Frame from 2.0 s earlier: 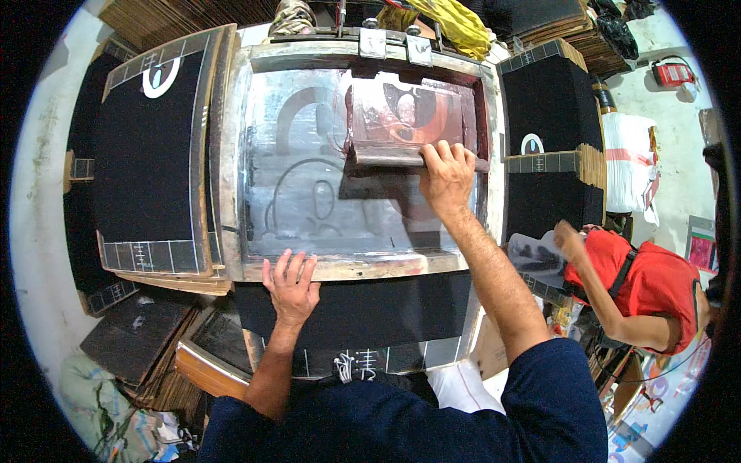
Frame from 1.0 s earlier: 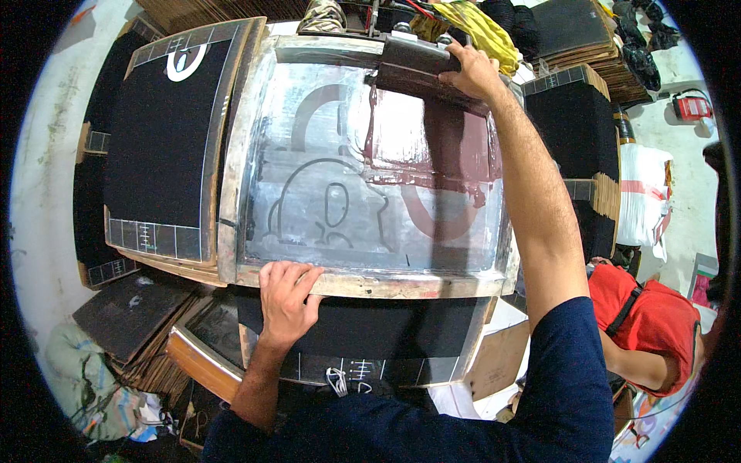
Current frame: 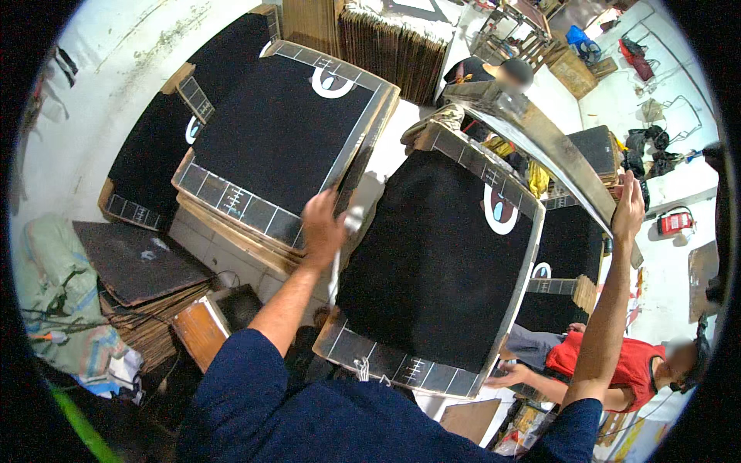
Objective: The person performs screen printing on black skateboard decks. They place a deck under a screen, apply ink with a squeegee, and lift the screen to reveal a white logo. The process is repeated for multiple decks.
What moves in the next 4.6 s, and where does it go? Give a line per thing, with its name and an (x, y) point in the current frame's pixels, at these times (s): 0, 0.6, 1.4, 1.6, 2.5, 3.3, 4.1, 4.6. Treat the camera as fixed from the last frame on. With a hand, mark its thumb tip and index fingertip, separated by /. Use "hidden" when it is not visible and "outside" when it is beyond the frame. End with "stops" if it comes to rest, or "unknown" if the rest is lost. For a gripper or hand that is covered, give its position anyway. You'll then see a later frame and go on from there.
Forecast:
wooden-framed printing screen: (542, 150) (557, 131) (531, 119) (532, 118) (535, 133) (536, 121) (546, 114) (539, 118)
board with black fabric and eye logo: (281, 145) (281, 145) (314, 169) (388, 236) (410, 260) (442, 276) (449, 270) (462, 309)
left hand: (347, 214)/(335, 192) (309, 249)/(306, 222) (361, 270)/(388, 242) (444, 334)/(462, 315) (302, 263)/(287, 264) (349, 285)/(326, 269) (347, 283)/(323, 267) (475, 221)/(476, 182)
right hand: (630, 173)/(623, 177) (643, 145)/(634, 155) (615, 135)/(613, 139) (614, 135)/(613, 134) (612, 146)/(614, 148) (633, 120)/(629, 139) (635, 122)/(634, 133) (640, 129)/(633, 131)

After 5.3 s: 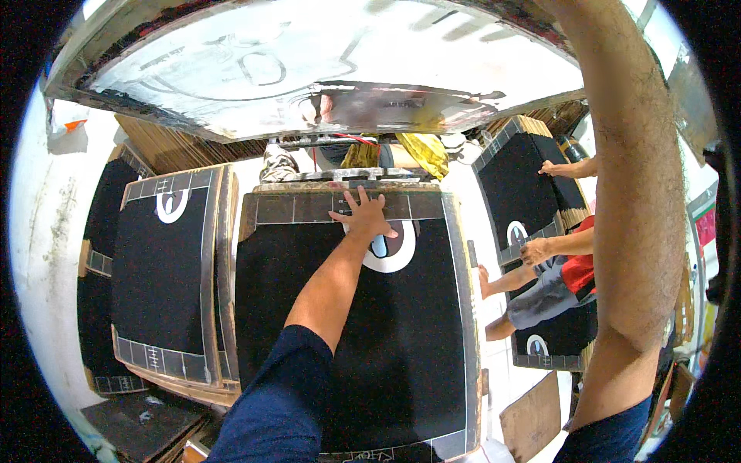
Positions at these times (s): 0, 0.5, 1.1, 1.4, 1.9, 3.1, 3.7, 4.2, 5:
squeegee: hidden hidden (407, 196) (407, 196) (375, 206) (379, 272) (391, 253) (367, 194) (358, 179)
wooden-framed printing screen: (330, 69) (322, 94) (364, 264) (350, 292) (347, 290) (347, 290) (350, 294) (349, 290) (337, 215)
left hand: (395, 237)/(380, 195) (461, 358)/(470, 328) (190, 399)/(211, 342) (280, 374)/(309, 384) (308, 393)/(304, 373) (303, 394)/(306, 375) (306, 395)/(304, 376) (305, 398)/(304, 379) (179, 336)/(133, 313)
right hand: outside outside (394, 319)/(419, 280) (387, 316)/(399, 286) (374, 211)/(378, 190) (396, 272)/(392, 262) (392, 256)/(392, 240) (371, 201)/(370, 178) (432, 191)/(458, 164)

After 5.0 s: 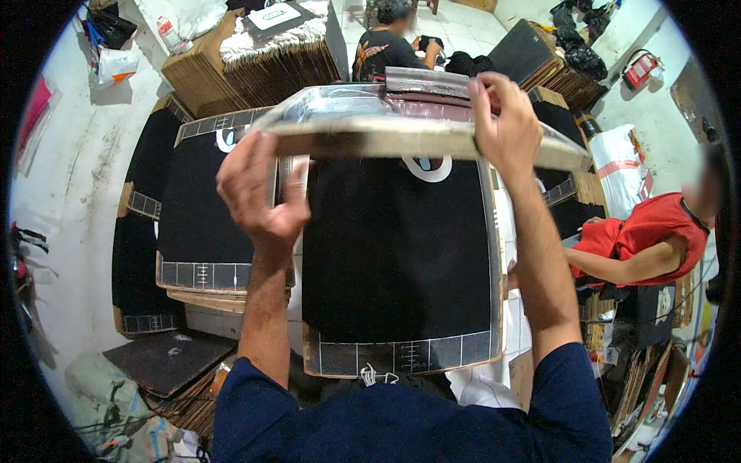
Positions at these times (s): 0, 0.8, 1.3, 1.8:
wooden-framed printing screen: (405, 122) (438, 62) (411, 68) (404, 50)
board with black fabric and eye logo: (208, 208) (208, 208) (218, 208) (318, 280)
left hand: (303, 173)/(276, 149) (277, 287)/(272, 265) (275, 281)/(291, 260) (439, 345)/(443, 316)
right hand: (471, 88)/(483, 82) (501, 15)/(510, 26) (467, 18)/(481, 30) outside/(478, 0)

